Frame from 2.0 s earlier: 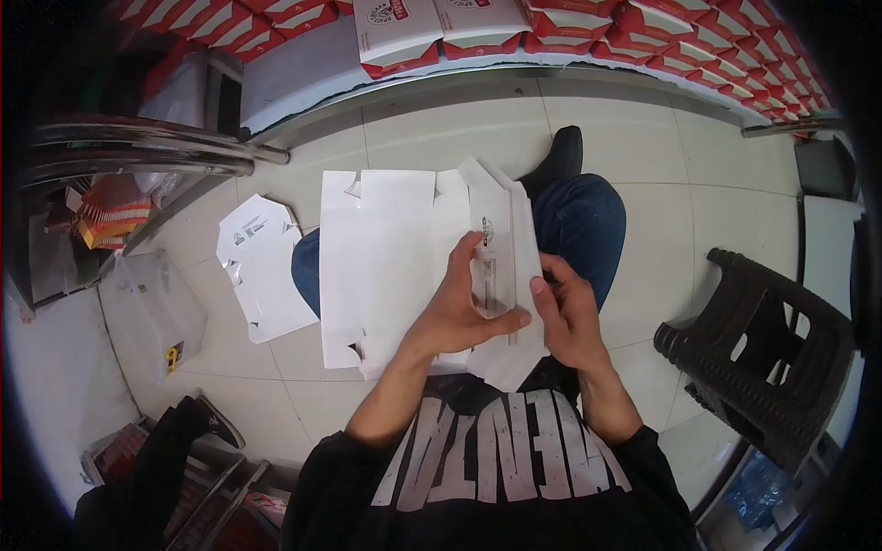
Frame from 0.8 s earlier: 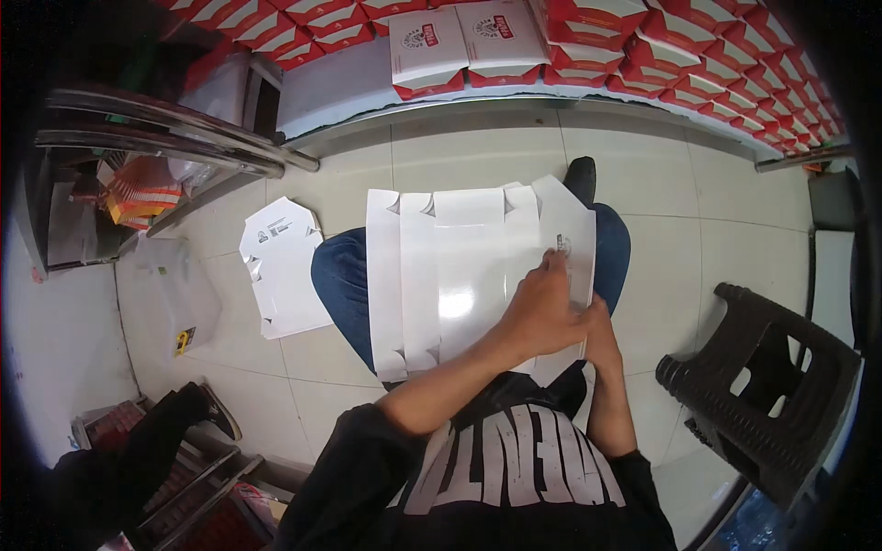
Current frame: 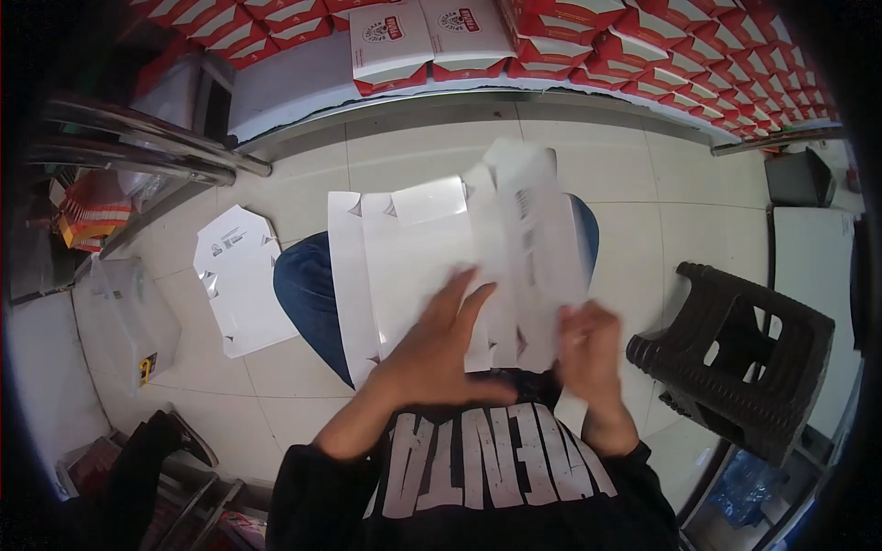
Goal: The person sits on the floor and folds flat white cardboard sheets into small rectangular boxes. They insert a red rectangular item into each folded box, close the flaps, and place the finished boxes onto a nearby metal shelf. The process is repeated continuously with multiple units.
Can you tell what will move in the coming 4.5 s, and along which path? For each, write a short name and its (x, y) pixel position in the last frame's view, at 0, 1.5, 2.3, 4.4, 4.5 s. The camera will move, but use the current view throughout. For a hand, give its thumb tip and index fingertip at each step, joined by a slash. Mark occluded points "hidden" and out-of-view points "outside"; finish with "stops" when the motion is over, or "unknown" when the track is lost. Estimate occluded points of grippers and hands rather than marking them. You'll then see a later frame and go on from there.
red and white cardboard box: (462, 269) (412, 263) (394, 198) (369, 247) (366, 246)
left hand: (493, 331)/(489, 287) (450, 314)/(452, 309) (408, 311)/(402, 312) (346, 323)/(349, 316) (343, 318)/(346, 310)
right hand: (552, 322)/(561, 314) (475, 300)/(454, 266) (450, 291)/(453, 244) (413, 309)/(435, 303) (412, 314)/(436, 307)

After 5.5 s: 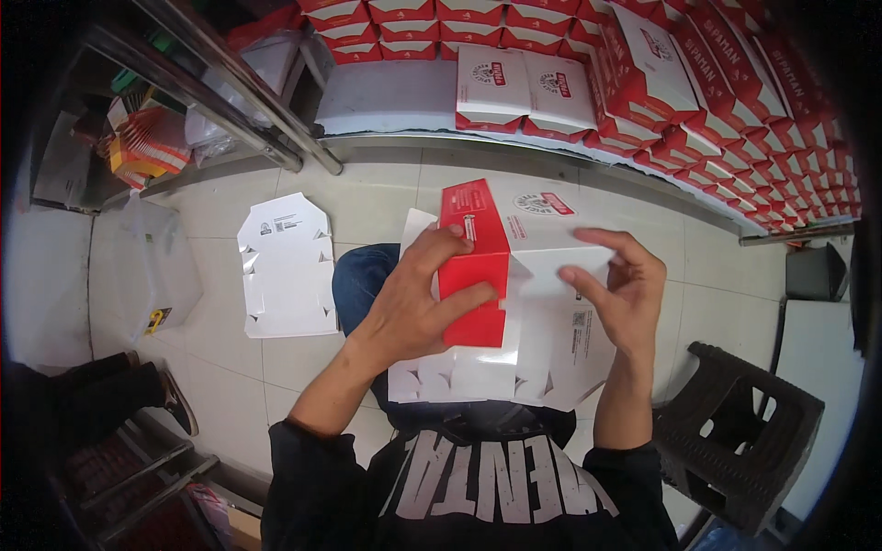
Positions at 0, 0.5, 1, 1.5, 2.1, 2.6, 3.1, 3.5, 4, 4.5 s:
red and white cardboard box: (513, 248) (517, 220) (483, 263) (493, 260) (477, 281) (385, 101) (421, 82) stops
red and white cardboard box: (510, 355) (510, 355) (510, 355) (510, 355) (510, 355) (510, 355) (491, 304) (504, 309) (499, 303) (510, 288)
left hand: (472, 319)/(486, 292) (507, 275)/(493, 201) (429, 281)/(397, 220) (476, 305)/(429, 235) (433, 300)/(394, 251) (400, 156)/(389, 116) (561, 299)/(543, 289) (535, 291)/(546, 310) (468, 360)/(478, 349) (511, 353)/(507, 348)
right hand: (561, 280)/(585, 227) (439, 303)/(491, 247) (516, 318)/(558, 214) (532, 307)/(571, 254) (578, 260)/(586, 242) (620, 306)/(637, 304) (605, 345)/(598, 294) (531, 384)/(559, 373) (541, 395)/(532, 366) (539, 345)/(543, 332)

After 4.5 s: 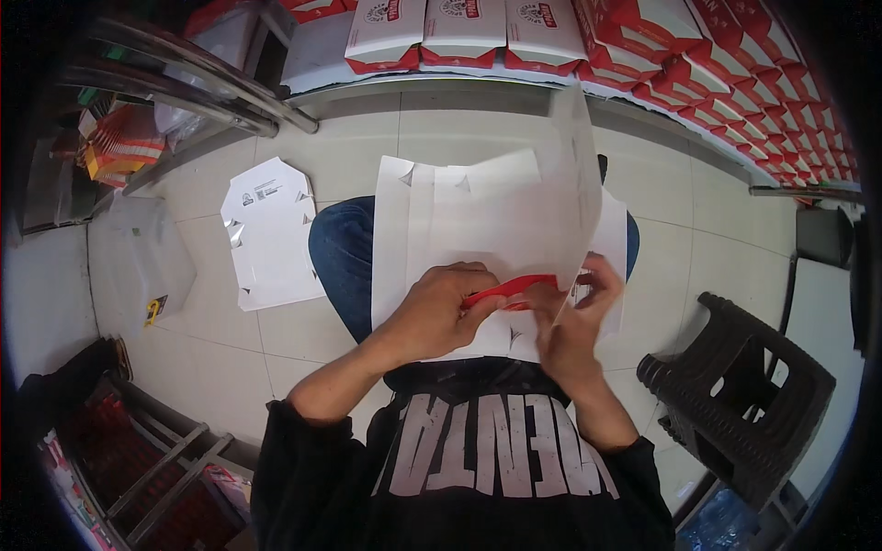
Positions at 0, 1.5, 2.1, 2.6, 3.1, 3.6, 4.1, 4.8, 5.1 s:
red and white cardboard box: (489, 237) (432, 227) (431, 208) (485, 183) (529, 144) (531, 149) (488, 109) (444, 168) (421, 214)
left hand: (500, 309)/(496, 303) (428, 299)/(430, 296) (458, 289)/(461, 277) (418, 263)/(423, 257) (492, 243)/(485, 200) (481, 214)/(483, 174) (490, 188)/(445, 112) (450, 209)/(372, 143) (389, 226)/(354, 191)
right hand: (533, 298)/(535, 284) (507, 333)/(479, 315) (501, 303)/(492, 284) (467, 283)/(484, 273) (600, 233)/(633, 195) (564, 210)/(593, 177) (446, 258)/(510, 165) (517, 213)/(533, 149) (537, 256)/(538, 197)

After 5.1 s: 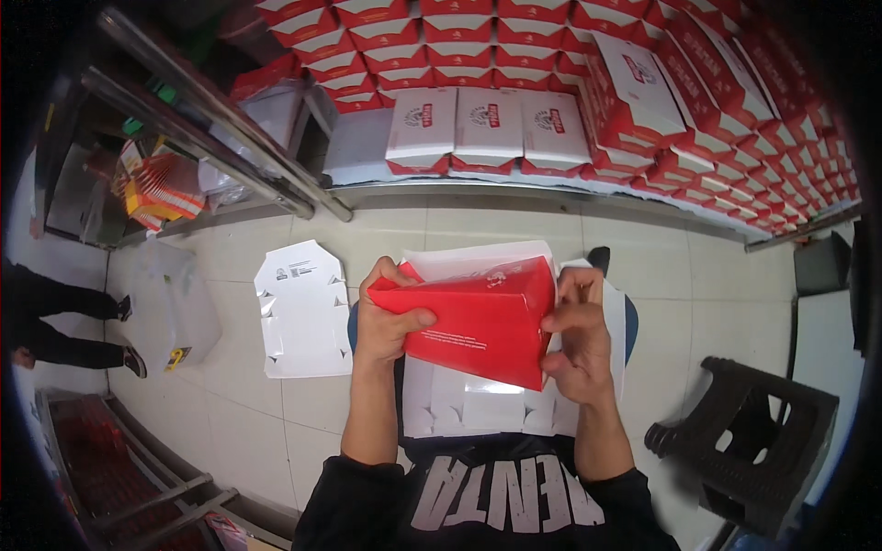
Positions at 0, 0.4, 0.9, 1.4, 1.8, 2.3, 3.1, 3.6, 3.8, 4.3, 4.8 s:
red and white cardboard box: (471, 317) (453, 305) (363, 129) stops
red and white cardboard box: (496, 397) (496, 397) (493, 349) (496, 344) (543, 335) (522, 334) (500, 293) (477, 289) (479, 314) (490, 307) (498, 314)
left hand: (433, 319)/(401, 287) (433, 332)/(388, 274) (377, 176)/(367, 145) (548, 342)/(549, 351) (507, 392)/(522, 368) (477, 390)/(483, 382) (507, 351)/(503, 347) (450, 360)/(454, 353) (466, 373)/(465, 367) (505, 362)/(504, 361) (492, 379)/(498, 368)
right hand: (549, 345)/(550, 299) (508, 333)/(540, 278) (600, 362)/(601, 342) (573, 398)/(609, 375) (610, 370)/(605, 355) (530, 409)/(527, 396) (523, 362)/(534, 332) (556, 330)/(550, 306) (535, 397)/(523, 386) (537, 380)/(531, 367) (530, 374)/(532, 363)

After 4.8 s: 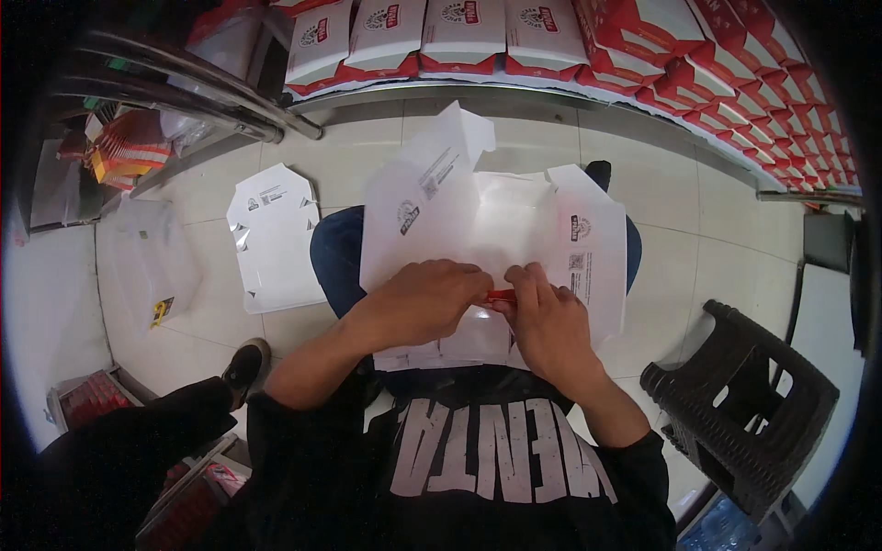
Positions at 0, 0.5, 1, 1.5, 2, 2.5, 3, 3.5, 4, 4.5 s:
red and white cardboard box: (469, 227) (466, 225) (555, 183) (573, 181) (573, 160) (508, 186) (485, 222) (512, 157) (552, 31) (552, 31)
red and white cardboard box: (579, 262) (579, 262) (579, 262) (579, 262) (579, 262) (579, 262) (579, 262) (579, 262) (502, 263) (490, 260)
left hand: (468, 306)/(476, 293) (446, 289)/(450, 283) (523, 274)/(532, 234) (520, 233)/(522, 183) (536, 214)/(501, 146) (484, 215)/(418, 130) (422, 239)/(384, 196) (460, 189)/(406, 105) (603, 179)/(576, 135) (515, 254)/(537, 248)
right hand: (514, 302)/(517, 288) (489, 301)/(507, 303) (626, 262)/(642, 224) (571, 243)/(611, 205) (509, 231)/(571, 182) (543, 235)/(632, 148) (580, 262)/(593, 219) (631, 240)/(664, 230) (583, 336)/(586, 269) (540, 346)/(556, 327)

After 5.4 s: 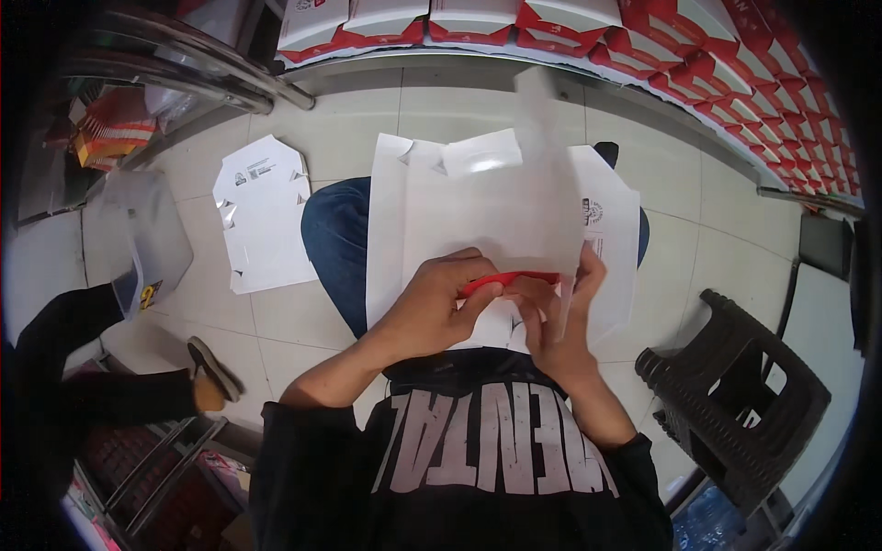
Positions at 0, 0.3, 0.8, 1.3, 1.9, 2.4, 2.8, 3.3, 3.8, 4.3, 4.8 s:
red and white cardboard box: (475, 220) (520, 203) (472, 189) (457, 215) (458, 203) (463, 213) (448, 207) (460, 212) (397, 248) (401, 231) (469, 223)
left hand: (494, 295)/(500, 290) (460, 317)/(458, 312) (477, 274)/(447, 209) (446, 287)/(450, 278) (471, 277)/(476, 277) (419, 304)/(427, 286) (437, 284)/(449, 277) (486, 267)/(518, 238) (519, 202)/(527, 153) (466, 229)/(404, 141) (403, 252)/(373, 206)
right hand: (526, 294)/(533, 259) (541, 274)/(574, 228) (545, 273)/(566, 221) (524, 319)/(503, 297) (520, 300)/(515, 286) (512, 281)/(538, 282) (479, 289)/(503, 282) (647, 226)/(666, 174) (538, 194)/(581, 164) (579, 218)/(591, 167) (595, 236)/(573, 213)

